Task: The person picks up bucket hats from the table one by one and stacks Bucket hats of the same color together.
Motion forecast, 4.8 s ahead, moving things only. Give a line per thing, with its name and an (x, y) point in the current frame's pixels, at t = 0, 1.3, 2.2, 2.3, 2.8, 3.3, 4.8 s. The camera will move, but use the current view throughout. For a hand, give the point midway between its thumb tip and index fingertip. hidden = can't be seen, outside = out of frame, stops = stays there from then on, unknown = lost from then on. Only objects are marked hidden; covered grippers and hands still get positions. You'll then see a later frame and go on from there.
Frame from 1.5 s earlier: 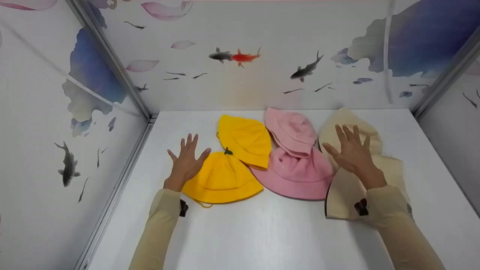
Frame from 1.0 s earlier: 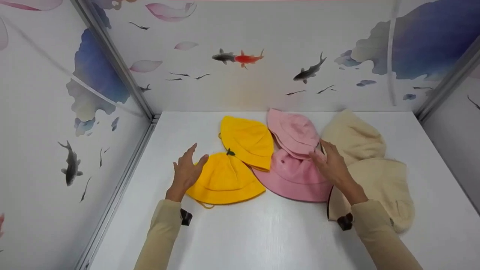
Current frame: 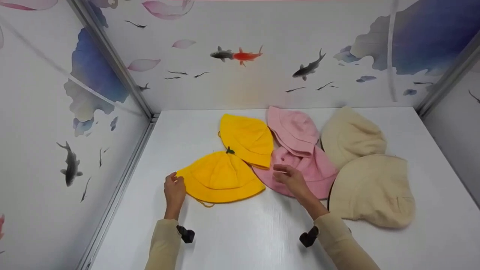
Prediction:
yellow bucket hat: (247, 139) (247, 139) (247, 139) (247, 139) (247, 139) (246, 138) (235, 140)
left hand: (182, 175) (194, 179) (195, 181) (195, 181) (195, 180) (195, 180) (193, 176)
right hand: (278, 170) (262, 184) (267, 170) (270, 167) (272, 157) (268, 160) (253, 142)

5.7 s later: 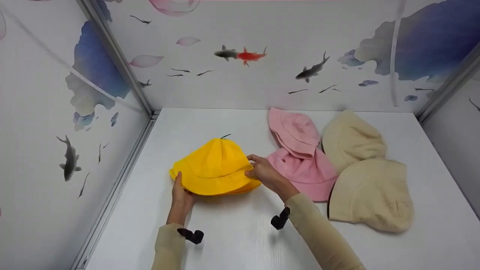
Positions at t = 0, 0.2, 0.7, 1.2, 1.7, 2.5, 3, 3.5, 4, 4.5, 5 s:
yellow bucket hat: (216, 169) (216, 169) (213, 170) (212, 173) (211, 172) (212, 168) (211, 169) (207, 164) (206, 162) stops
left hand: (189, 170) (195, 175) (192, 176) (197, 174) (210, 176) (212, 174) (208, 174) (205, 171) stops
right hand: (247, 168) (249, 170) (251, 173) (249, 178) (247, 176) (246, 173) (253, 171) (272, 167) (303, 174) (334, 185) (355, 194)

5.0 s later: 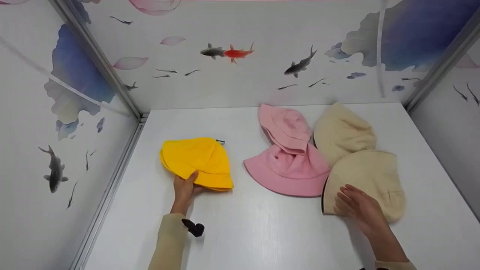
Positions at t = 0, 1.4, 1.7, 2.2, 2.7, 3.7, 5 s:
beige bucket hat: (366, 182) (366, 182) (366, 182) (372, 181) (380, 180) (364, 165) (321, 161)
left hand: (196, 170) (193, 173) (196, 173) (192, 172) (187, 173) (216, 165) (261, 161)
right hand: (348, 187) (356, 205) (357, 197) (375, 189) (390, 180) (379, 165) (340, 168)

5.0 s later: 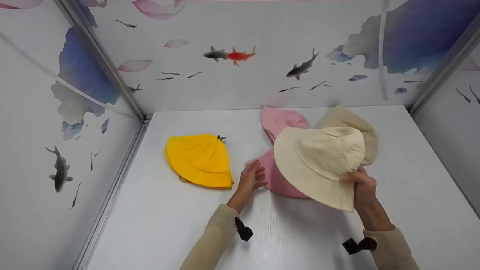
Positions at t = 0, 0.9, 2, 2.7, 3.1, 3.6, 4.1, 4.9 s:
beige bucket hat: (323, 163) (301, 170) (284, 164) (274, 165) (272, 170) (269, 172) stops
left hand: (263, 162) (264, 152) (242, 158) (239, 166) (239, 170) stops
right hand: (342, 169) (327, 178) (322, 167) (318, 167) (315, 171) (319, 170) (331, 163) (350, 156)

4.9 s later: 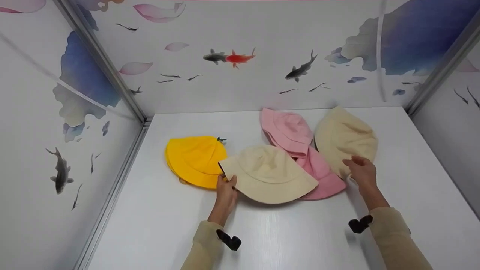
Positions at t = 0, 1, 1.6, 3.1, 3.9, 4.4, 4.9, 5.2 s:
beige bucket hat: (346, 139) (346, 139) (346, 139) (347, 137) (348, 138) (340, 137) (320, 137) (300, 141)
right hand: (350, 158) (354, 166) (348, 167) (358, 145) (360, 138) (354, 137) (335, 135) (319, 138)

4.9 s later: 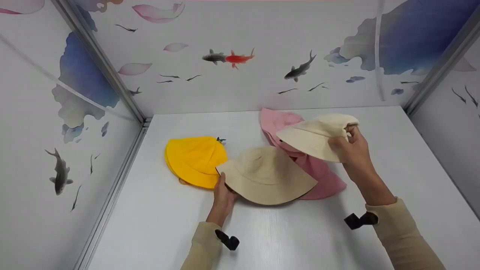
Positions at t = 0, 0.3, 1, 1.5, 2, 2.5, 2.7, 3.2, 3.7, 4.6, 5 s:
beige bucket hat: (265, 175) (266, 178) (266, 189) (270, 196) (267, 198) (266, 201) hidden hidden hidden hidden hidden
beige bucket hat: (319, 137) (299, 140) (256, 153) (252, 166) (263, 169) (263, 173) (264, 173) (264, 175) (264, 175) (268, 179) (273, 178)
left hand: (231, 170) (231, 170) (229, 171) (224, 170) (231, 171) (236, 175) (238, 177) (238, 179) (238, 180) (244, 182) (245, 182)
right hand: (334, 134) (318, 137) (276, 147) (275, 156) (294, 164) (297, 166) (299, 167) (299, 171) (299, 174) (301, 175) (304, 175)

